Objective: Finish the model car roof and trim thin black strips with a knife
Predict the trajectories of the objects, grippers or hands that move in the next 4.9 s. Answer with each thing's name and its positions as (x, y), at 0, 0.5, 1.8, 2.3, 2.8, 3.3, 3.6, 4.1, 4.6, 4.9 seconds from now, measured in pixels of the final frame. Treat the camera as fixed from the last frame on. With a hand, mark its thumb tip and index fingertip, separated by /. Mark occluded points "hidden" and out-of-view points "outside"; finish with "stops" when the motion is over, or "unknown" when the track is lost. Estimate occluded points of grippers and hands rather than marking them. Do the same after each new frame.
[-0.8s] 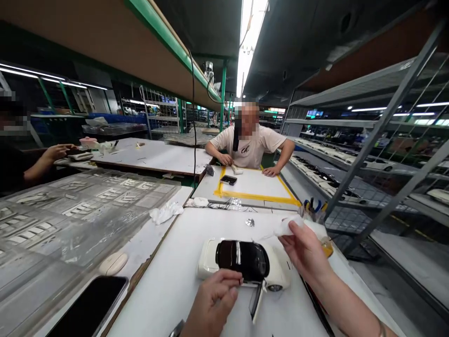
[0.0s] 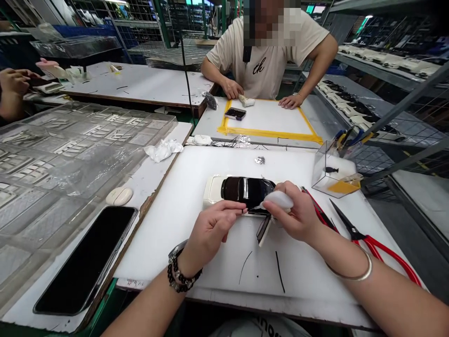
small translucent glue bottle: (276, 200) (275, 202) (321, 161) (285, 161) stops
black metal tweezers: (327, 234) (327, 234) (327, 234) (327, 234) (326, 232) (361, 253) (406, 213) (287, 189) (289, 190) (289, 197)
right hand: (266, 202)/(279, 205) (264, 204)/(278, 207) (313, 157)/(321, 159) (284, 164)/(289, 154) (334, 236)/(317, 237) (339, 244)/(338, 247) (336, 210)/(343, 213) (267, 196)/(279, 198) (269, 197)/(282, 199) (268, 204)/(282, 203)

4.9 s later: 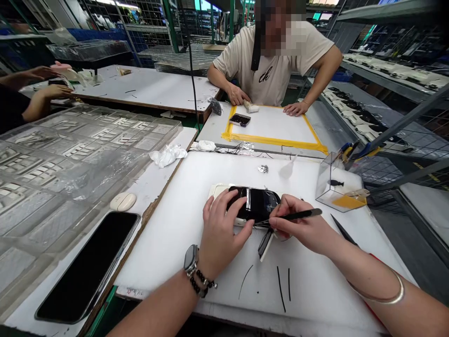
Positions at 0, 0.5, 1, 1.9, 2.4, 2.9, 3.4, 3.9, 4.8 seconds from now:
black metal tweezers: (295, 216) (299, 226) (304, 228) (304, 217) (303, 224) (301, 224) (300, 225) (300, 225) (286, 226)
right hand: (272, 218)/(286, 217) (270, 223)/(280, 223) (274, 224)/(284, 224) (272, 219)/(282, 215) (273, 221)/(282, 220) (272, 223)/(281, 223) (271, 224)/(280, 224) (271, 224)/(281, 224) (262, 222)/(271, 224)

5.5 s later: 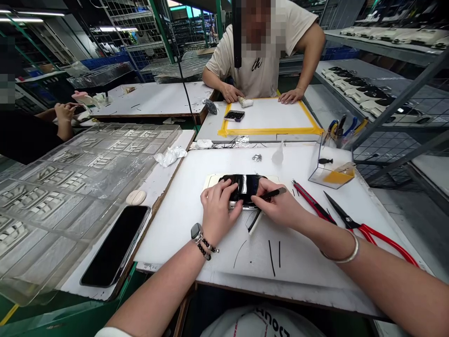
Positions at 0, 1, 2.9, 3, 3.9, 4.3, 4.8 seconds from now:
black metal tweezers: (269, 194) (269, 195) hidden (372, 261) (276, 193) (277, 199) hidden
thin black stick: hidden hidden hidden (287, 248) hidden hidden (439, 131)
left hand: (239, 200)/(238, 185) (239, 200)/(237, 186) (214, 199)/(215, 198) (212, 199)/(215, 199) (217, 200)/(218, 200) (228, 209)/(226, 202) (227, 204)/(225, 189)

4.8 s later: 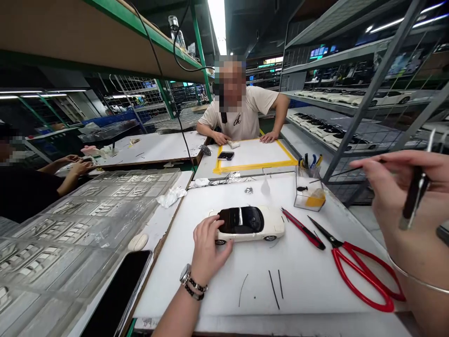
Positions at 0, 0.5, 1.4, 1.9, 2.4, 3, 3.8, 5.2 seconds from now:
white model car with black roof: (246, 224) (244, 222) (209, 178) (206, 181) stops
small translucent glue bottle: (265, 187) (265, 187) (265, 187) (265, 187) (265, 187) (265, 187) (259, 196) (251, 217)
black metal tweezers: (417, 187) (385, 181) (402, 194) (370, 260) (308, 254) (295, 250) stops
crumpled white tissue: (171, 197) (171, 197) (171, 197) (171, 197) (171, 197) (174, 196) (234, 217) (239, 221)
thin black stick: (342, 172) (336, 182) hidden hidden hidden hidden hidden hidden
left hand: (228, 238)/(225, 223) (234, 239)/(235, 202) (216, 175)/(199, 170) (263, 231)/(272, 218) (257, 182)/(254, 176) (174, 190)/(171, 192) (232, 200)/(228, 203) (238, 205)/(228, 204)
right hand: (367, 162)/(380, 158) (349, 172)/(350, 171) (353, 188)/(353, 183) (345, 248)/(335, 247) (327, 259)/(303, 256) (262, 196)/(277, 178) (260, 202)/(253, 187) (250, 221)/(246, 221)

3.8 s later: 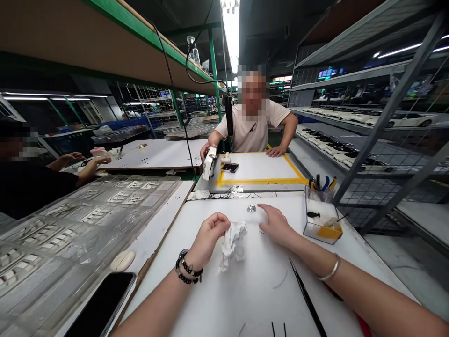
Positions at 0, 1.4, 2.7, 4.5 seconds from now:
small translucent glue bottle: (263, 217) (253, 245) (256, 252) (254, 247)
crumpled white tissue: (234, 243) (238, 248) (242, 255) hidden
left hand: (232, 223)/(228, 226) (239, 231)/(228, 227) (243, 239)/(226, 236) unknown
right hand: (264, 224)/(258, 206) (252, 251)/(248, 250) (256, 259)/(246, 253) (253, 255)/(253, 260)

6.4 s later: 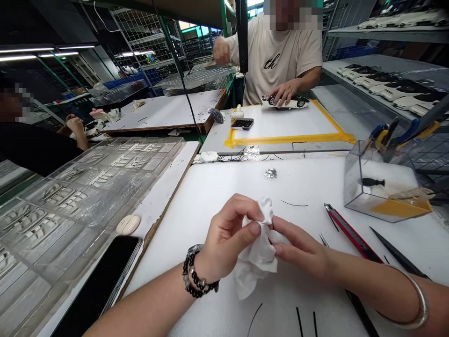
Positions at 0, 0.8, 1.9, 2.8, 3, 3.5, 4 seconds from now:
crumpled white tissue: (255, 250) (219, 218) (257, 266) (255, 250) (257, 257) (260, 254) (262, 276)
left hand: (259, 226)/(263, 224) (218, 187)/(217, 188) (266, 227)/(264, 221) (257, 208)/(253, 213) (263, 211)/(256, 214) (264, 219)/(266, 216) (266, 230)/(266, 230)
right hand: (271, 247)/(255, 241) (276, 245)/(275, 247) (272, 247)/(267, 248) (273, 247)/(270, 251) (273, 253)/(270, 256) (273, 248)/(270, 251) (289, 246)/(288, 276)

